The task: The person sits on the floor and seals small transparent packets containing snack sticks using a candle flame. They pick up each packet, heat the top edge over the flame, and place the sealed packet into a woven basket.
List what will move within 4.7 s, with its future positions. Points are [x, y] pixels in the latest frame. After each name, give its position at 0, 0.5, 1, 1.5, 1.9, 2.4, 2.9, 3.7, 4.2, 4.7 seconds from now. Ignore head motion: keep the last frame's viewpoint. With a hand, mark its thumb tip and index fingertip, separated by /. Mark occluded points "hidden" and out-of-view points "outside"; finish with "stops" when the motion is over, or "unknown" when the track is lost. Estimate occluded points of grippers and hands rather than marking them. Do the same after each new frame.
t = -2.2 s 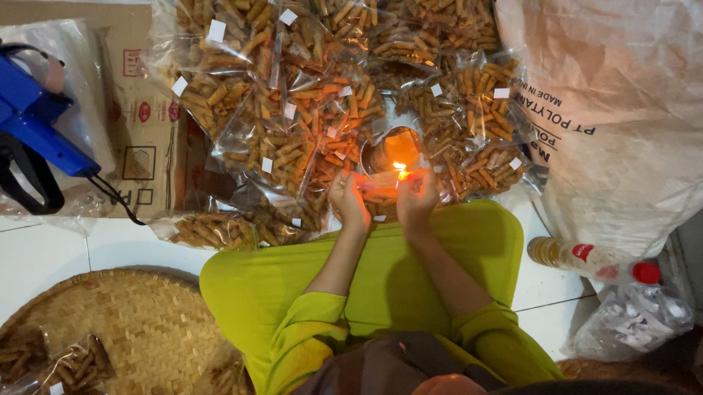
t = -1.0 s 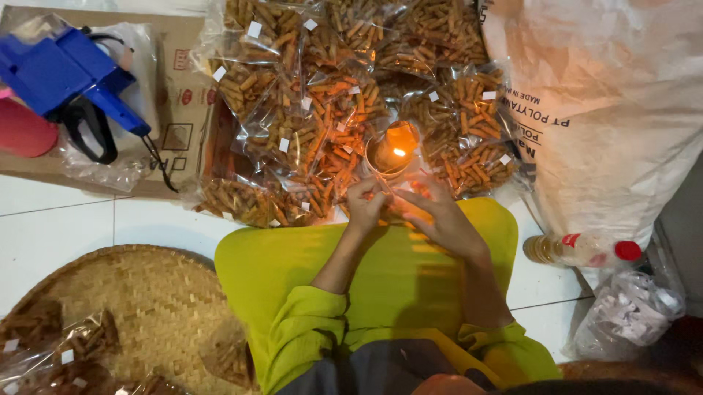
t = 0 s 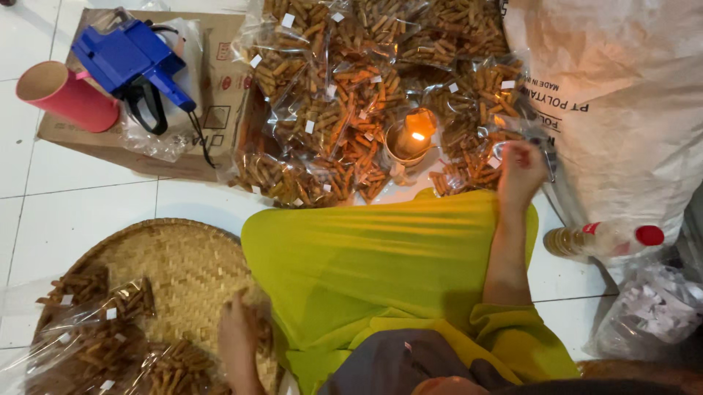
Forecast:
clear packet of snack sticks: [254, 327] [314, 222] [405, 219] [387, 200] [396, 207] [399, 209] [403, 216] [387, 221] [389, 224] [403, 204]
left hand: [253, 312]/[241, 303] [286, 241]/[286, 232] [376, 180]/[367, 147] [377, 196]/[377, 164] [385, 186]/[383, 164] [394, 194]/[388, 171] [397, 199]/[401, 184] [373, 195]/[381, 186] [381, 208]/[378, 204] [405, 175]/[397, 173]
right hand: [504, 151]/[508, 149] [390, 222]/[388, 176] [408, 239]/[393, 195] [417, 187]/[398, 172] [396, 228]/[391, 180] [414, 194]/[420, 197] [411, 199]/[421, 205] [398, 198]/[402, 185] [393, 205]/[397, 202] [414, 176]/[419, 180]

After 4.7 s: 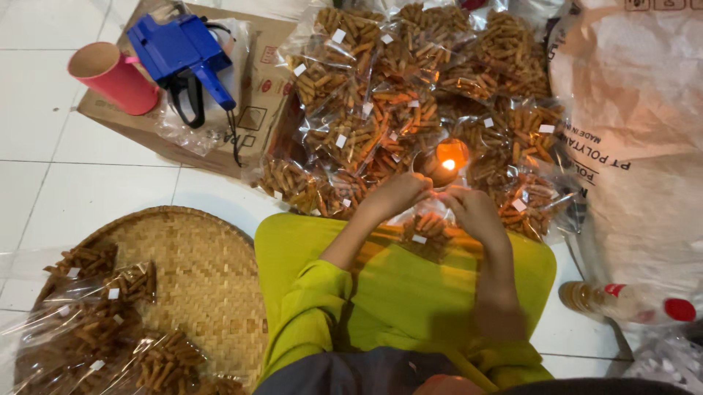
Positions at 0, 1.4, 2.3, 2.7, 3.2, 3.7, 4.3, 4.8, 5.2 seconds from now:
clear packet of snack sticks: [426, 225] [431, 208] [441, 208] [442, 210] [448, 222] [451, 220] [436, 217] [435, 215] [435, 209]
left hand: [432, 196]/[424, 193] [425, 184]/[422, 183] [434, 181]/[429, 179] [434, 186]/[428, 183] [438, 193]/[436, 192] [444, 202]/[436, 204] [425, 187]/[422, 185] [436, 190]/[428, 189] [432, 186]/[425, 186]
right hand: [441, 198]/[445, 203] [451, 190]/[450, 192] [466, 192]/[466, 196] [469, 196]/[468, 199] [472, 214]/[473, 218] [466, 216]/[455, 191] [458, 205]/[456, 204] [451, 198]/[453, 195] [450, 194]/[457, 193]

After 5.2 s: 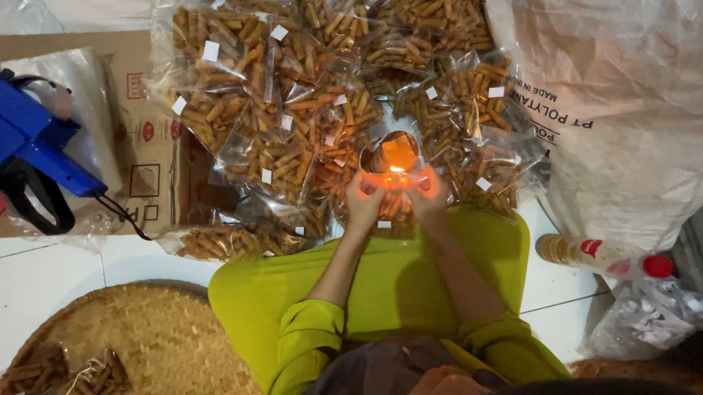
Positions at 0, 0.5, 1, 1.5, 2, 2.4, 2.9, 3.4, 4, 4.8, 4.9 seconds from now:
clear packet of snack sticks: [394, 208] [392, 204] [390, 204] [387, 205] [384, 205] [382, 205] [381, 205] [397, 215] [397, 226] [406, 251] [409, 250]
left hand: [385, 183]/[378, 184] [379, 182]/[374, 187] [375, 180]/[369, 188] [367, 180]/[366, 186] [364, 184]/[357, 194] [357, 189]/[351, 197] [354, 190]/[348, 199] [370, 190]/[367, 187] [371, 193]/[375, 192] [368, 224]/[361, 232] [371, 226]/[364, 233]
right hand: [408, 186]/[415, 183] [404, 181]/[417, 189] [411, 183]/[419, 187] [409, 185]/[415, 187] [407, 185]/[414, 186] [405, 189]/[410, 185] [409, 184]/[411, 182] [426, 212]/[421, 193] [411, 237]/[403, 216] [435, 253]/[431, 229] [435, 249]/[428, 231]

